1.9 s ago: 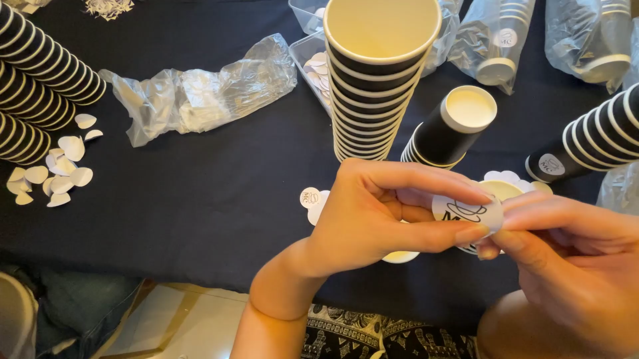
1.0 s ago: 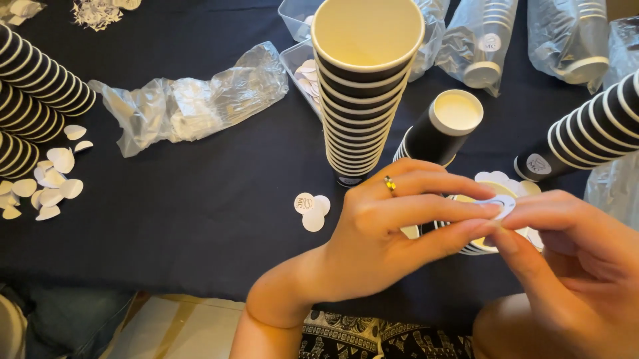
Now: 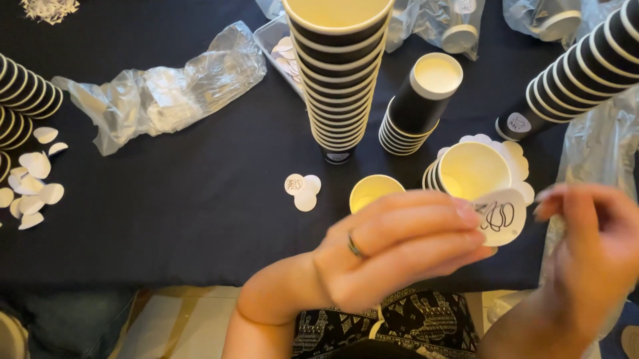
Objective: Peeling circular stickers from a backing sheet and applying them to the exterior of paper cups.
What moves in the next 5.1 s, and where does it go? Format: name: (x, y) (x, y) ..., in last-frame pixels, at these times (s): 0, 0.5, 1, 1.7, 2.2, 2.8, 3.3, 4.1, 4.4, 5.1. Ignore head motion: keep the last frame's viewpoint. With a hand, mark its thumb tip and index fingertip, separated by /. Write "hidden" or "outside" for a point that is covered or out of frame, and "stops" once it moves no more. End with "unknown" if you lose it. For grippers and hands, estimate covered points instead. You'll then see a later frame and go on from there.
round white logo sticker: (496, 216) (499, 225) (504, 224) (527, 232) (438, 228) (428, 235) (435, 272) hidden hidden hidden
black paper cup: (376, 195) (376, 195) (385, 210) (406, 203) (419, 214) (417, 216) (445, 226) (478, 152) stops
round white logo sticker: (305, 200) (305, 200) (305, 200) (305, 200) (305, 200) (305, 200) (305, 200) (303, 192) (350, 212) (429, 174)
left hand: (483, 252)/(473, 226) (405, 255)/(358, 210) (383, 223)/(390, 187) (416, 241)/(396, 158) (396, 216)/(384, 154) (418, 238)/(394, 160) (398, 253)/(408, 169) (307, 204)/(307, 191) (348, 224)/(341, 197) (434, 194)/(433, 170)
right hand: (569, 187)/(559, 192) (505, 236)/(512, 228) (510, 237)/(516, 232) (547, 243)/(546, 234) (465, 228)/(468, 223) (450, 228)/(453, 218) (438, 283)/(492, 162) (508, 204)/(566, 188) (427, 231)/(429, 221) (466, 191)/(459, 180)

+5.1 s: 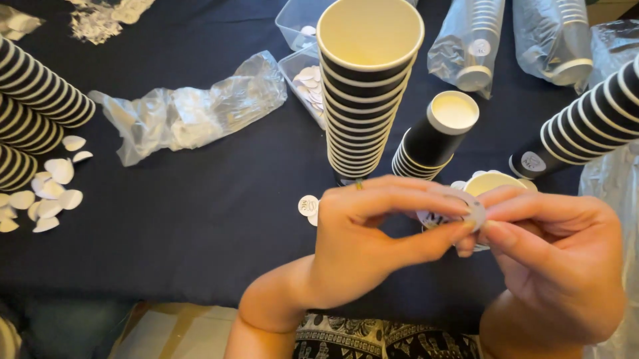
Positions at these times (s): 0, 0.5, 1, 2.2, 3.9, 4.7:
round white logo sticker: (454, 212) (444, 189) (445, 190) (448, 184) (451, 139) (594, 101)
short stack of black paper cups: (414, 167) (414, 167) (414, 167) (414, 167) (414, 167) (430, 162)
left hand: (464, 236)/(463, 211) (460, 206)/(455, 183) (456, 208)/(455, 185) (458, 201)/(456, 179) (421, 155)/(423, 143) (459, 165)/(427, 102)
right hand: (492, 233)/(485, 221) (473, 219)/(470, 212) (475, 216)/(471, 215) (479, 214)/(476, 206) (602, 175)/(600, 179) (591, 118)/(601, 112)

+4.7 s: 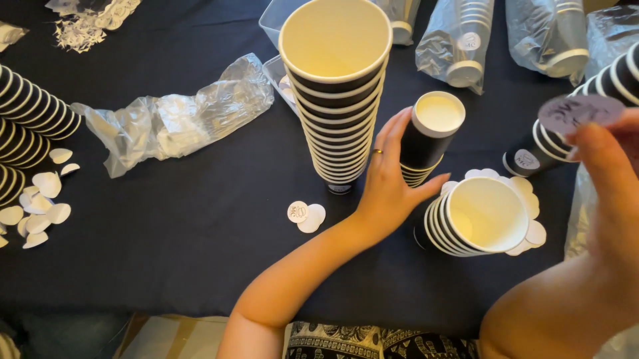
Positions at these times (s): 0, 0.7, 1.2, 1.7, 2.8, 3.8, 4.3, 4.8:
round white logo sticker: (580, 113) (515, 82) hidden hidden (495, 245) (462, 277) (503, 238) hidden
black paper cup: (429, 132) (480, 153) (575, 200) (516, 224) (443, 216) (453, 252) (545, 202) (486, 216)
short stack of black paper cups: (416, 173) (398, 132) (425, 152) (408, 159) (408, 159) (408, 159) (408, 159) (410, 185)
black paper cup: hidden hidden (429, 142) (429, 175) (429, 175) (429, 175) (429, 175) (416, 176)
left hand: (445, 177)/(409, 113) (449, 166)/(427, 114) (437, 187)/(405, 125) (446, 307)/(437, 174) (407, 203)/(406, 141) (450, 280)/(418, 148) (414, 217)/(395, 121) (415, 224)/(382, 154)
right hand: (578, 128)/(588, 121) (449, 189)/(540, 102) (611, 254)/(595, 232) (508, 298)/(551, 170) (530, 245)/(526, 242) (515, 253)/(544, 207) (541, 221)/(558, 167) unknown

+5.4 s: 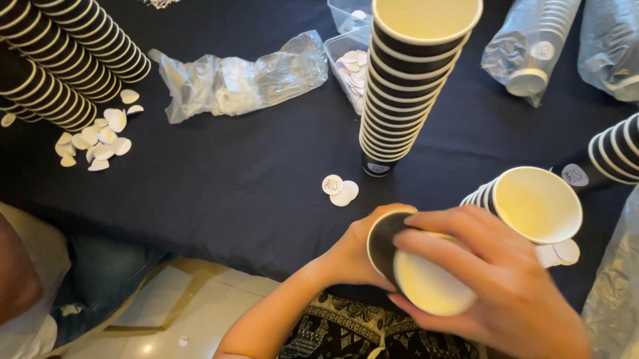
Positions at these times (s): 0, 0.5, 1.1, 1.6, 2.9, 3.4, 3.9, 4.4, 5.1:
short stack of black paper cups: (391, 249) (388, 209) stops
black paper cup: (423, 267) (528, 183) (405, 196) stops
round white logo sticker: (332, 184) (332, 184) (335, 176) (502, 196) (473, 182) (472, 182) (473, 185) (473, 189) (473, 190)
left hand: (402, 287)/(404, 210) (352, 222)/(345, 180) (333, 176)/(331, 177) (480, 209)/(496, 196) (482, 201)/(483, 176) (482, 198)/(480, 177) (483, 201)/(481, 181) stops
right hand: (392, 286)/(405, 236) (503, 231)/(598, 159) (424, 206)/(449, 157) (501, 221)/(507, 204) (505, 220)/(507, 219) (503, 220)/(504, 217) (506, 221)/(503, 218) stops

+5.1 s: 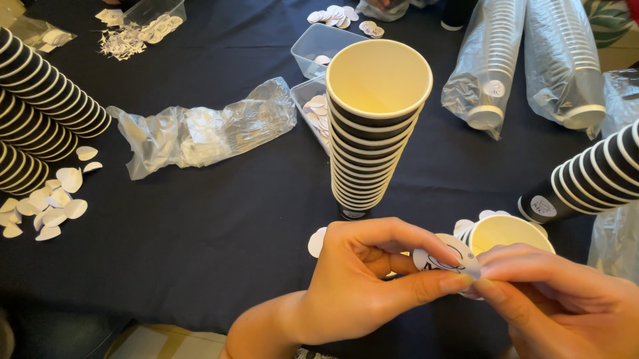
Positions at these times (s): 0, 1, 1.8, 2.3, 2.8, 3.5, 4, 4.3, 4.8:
short stack of black paper cups: (384, 285) (384, 285) (384, 285) (384, 285) (384, 285) (384, 285) (384, 285) (384, 285) (364, 259)
round white logo sticker: (446, 261) (450, 258) (451, 253) (451, 256) (483, 249) (443, 220) (488, 283) (538, 233) (357, 188)
left hand: (459, 282)/(454, 258) (461, 282)/(459, 254) (459, 278)/(457, 249) (459, 280)/(459, 252) (489, 290)/(486, 246) (431, 231)/(422, 216) (463, 305)/(468, 326) (439, 301)/(401, 252) (396, 282)/(368, 227)
right hand: (485, 283)/(482, 274) (488, 280)/(485, 278) (490, 276)/(490, 271) (486, 280)/(487, 274) (496, 261)/(486, 255) (566, 228)/(570, 227) (542, 293)/(500, 278) (547, 248)/(548, 255) (354, 261)/(376, 198)

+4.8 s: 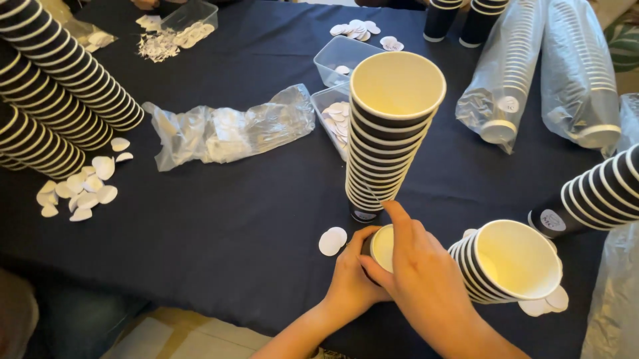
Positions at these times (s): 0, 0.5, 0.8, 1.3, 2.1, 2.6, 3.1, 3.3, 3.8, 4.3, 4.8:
short stack of black paper cups: (373, 261) (385, 254) (391, 253) (404, 250) stops
black paper cup: (384, 249) (493, 237) (451, 249) (480, 199) (503, 257) (496, 257) (510, 260) (538, 301) (597, 240) (534, 258) (534, 258)
round white logo sticker: (370, 191) hidden hidden hidden (516, 303) (504, 302) (520, 297) (534, 348) (534, 265) hidden hidden
left hand: (403, 285)/(378, 230) (405, 302)/(376, 218) (432, 352)/(418, 232) (486, 281)/(447, 172) (474, 243)/(483, 182) (496, 281)/(476, 181) (505, 301)/(494, 181) (513, 350)/(516, 215) (409, 296)/(399, 216) (341, 255)/(336, 230) (339, 241)/(335, 238)
right hand: (363, 261)/(389, 202) (491, 299)/(534, 213) (477, 322)/(511, 242) (447, 236)/(579, 226) (556, 301)/(544, 294) (532, 294)/(526, 285) (536, 256)/(562, 304) outside/(620, 245) (535, 230)/(619, 195) (528, 305)/(598, 246) (472, 319)/(513, 263)

